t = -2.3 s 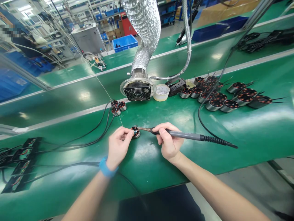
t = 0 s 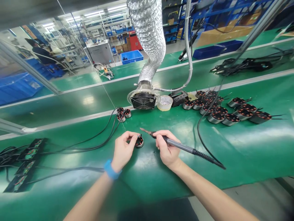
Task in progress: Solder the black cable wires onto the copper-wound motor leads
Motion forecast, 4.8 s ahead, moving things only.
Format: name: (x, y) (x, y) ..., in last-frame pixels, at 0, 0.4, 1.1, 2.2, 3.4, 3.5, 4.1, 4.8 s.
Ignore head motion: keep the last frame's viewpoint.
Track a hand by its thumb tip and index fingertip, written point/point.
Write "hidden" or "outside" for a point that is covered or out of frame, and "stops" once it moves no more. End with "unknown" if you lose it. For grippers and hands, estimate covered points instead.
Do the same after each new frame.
grey soldering iron: (175, 144) (175, 145) (177, 140) (148, 140) stops
copper-wound motor: (139, 142) (139, 142) (139, 142) (143, 139) stops
black cable: (83, 168) (83, 167) (84, 168) (78, 173) (102, 179) (104, 178) (103, 177) (89, 174)
left hand: (138, 135)/(139, 137) (137, 135)/(139, 137) (136, 135)/(138, 138) (134, 138)/(133, 142) (148, 139)/(140, 142) (147, 141)/(138, 142) (143, 142)/(138, 144) (139, 141)/(138, 146)
right hand: (157, 135)/(153, 136) (157, 138)/(153, 141) (160, 134)/(156, 137) (147, 143)/(140, 132) stops

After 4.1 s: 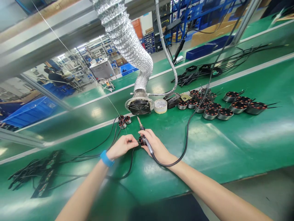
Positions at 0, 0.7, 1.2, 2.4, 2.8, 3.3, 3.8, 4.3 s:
copper-wound motor: (142, 141) (142, 141) (141, 141) (142, 140) (141, 140) (141, 141) (139, 140) (128, 125)
black cable: (107, 177) (95, 175) (94, 175) (95, 175) (93, 175) (93, 175) (95, 174) (101, 165)
left hand: (140, 144)/(137, 146) (138, 144)/(138, 148) (137, 144)/(137, 145) (137, 144)/(136, 144) (137, 142)/(136, 143) (138, 141)/(137, 142) (136, 139)/(135, 143) (127, 123)/(126, 126)
right hand: (146, 146)/(138, 134) (147, 145)/(138, 135) (146, 145)/(137, 135) (145, 145)/(138, 134) (144, 145)/(138, 134) (145, 145)/(138, 134) (139, 146)/(137, 135) (144, 139)/(140, 131)

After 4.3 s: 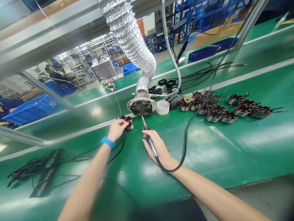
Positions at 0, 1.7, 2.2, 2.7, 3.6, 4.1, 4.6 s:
grey soldering iron: (151, 142) hidden hidden (153, 146) (158, 138) (155, 136) (153, 133)
black cable: (101, 166) (109, 162) (109, 162) (109, 162) (109, 162) hidden hidden
bundle of black cables with housings: (169, 85) (169, 85) (169, 85) (169, 85) (169, 85) (125, 92) (104, 93)
left hand: (129, 123)/(128, 126) (107, 154)/(102, 145) (45, 183)/(31, 185) (57, 165)/(42, 168) (107, 115)/(100, 107) (127, 103)/(122, 100) (108, 103)/(106, 100)

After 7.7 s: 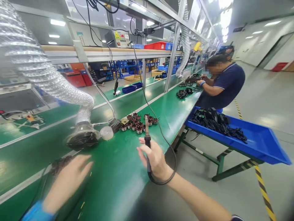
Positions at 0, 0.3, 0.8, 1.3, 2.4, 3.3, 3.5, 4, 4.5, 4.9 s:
grey soldering iron: (148, 150) (158, 133) (149, 128) (154, 142) (111, 164) (112, 160) (111, 161) (111, 161) (107, 161) (96, 166)
copper-wound motor: hidden hidden (146, 128) (146, 143) (102, 171) (100, 172) (100, 173) (100, 173) (99, 170) (88, 175)
right hand: (141, 149)/(139, 147) (154, 135)/(152, 132) (147, 130)/(145, 126) (145, 146)/(146, 139) (103, 176)/(102, 163) (101, 176)/(104, 159) (100, 176)/(104, 159) (101, 176)/(104, 160) (98, 176)/(99, 160) (87, 179)/(87, 166)

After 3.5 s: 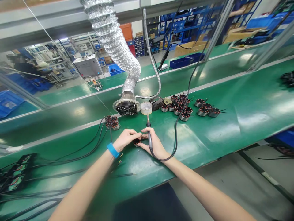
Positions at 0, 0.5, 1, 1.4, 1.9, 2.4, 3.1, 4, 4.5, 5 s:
grey soldering iron: (150, 136) (150, 136) (145, 135) (136, 135) (134, 135) (131, 136) (130, 141) (145, 138) (146, 141) (148, 135)
copper-wound motor: (137, 141) (137, 141) (136, 138) (128, 138) (125, 138) (124, 139) (124, 139) (127, 138) stops
black cable: (73, 172) (71, 172) (69, 173) (67, 172) (63, 170) (61, 176) (65, 171) (74, 163) stops
left hand: (144, 134)/(142, 140) (140, 136)/(140, 140) (126, 138)/(126, 140) (120, 135)/(122, 136) (121, 139)/(123, 139) (120, 135)/(121, 137) (122, 144)/(124, 146) (122, 139)/(123, 142) stops
right hand: (138, 144)/(143, 132) (138, 144)/(143, 133) (136, 143)/(138, 131) (128, 141)/(130, 131) (124, 136)/(127, 130) (117, 139)/(126, 134) (121, 142)/(121, 139) (139, 131)/(134, 125) (138, 134)/(129, 138) (141, 128)/(132, 134)

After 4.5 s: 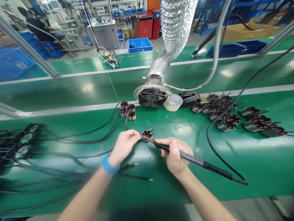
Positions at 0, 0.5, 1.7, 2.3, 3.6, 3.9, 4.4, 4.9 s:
grey soldering iron: (186, 156) (188, 146) (153, 141) (152, 140) (192, 147) (187, 147) (191, 147) (182, 150)
copper-wound motor: (147, 136) (147, 136) (143, 135) (141, 138) (144, 137) stops
right hand: (172, 141)/(156, 142) (176, 133)/(159, 136) (143, 140)/(146, 127) (147, 135)/(143, 125) (173, 136)/(164, 138) (169, 137)/(160, 139) (174, 136)/(164, 137) (167, 136)/(161, 132)

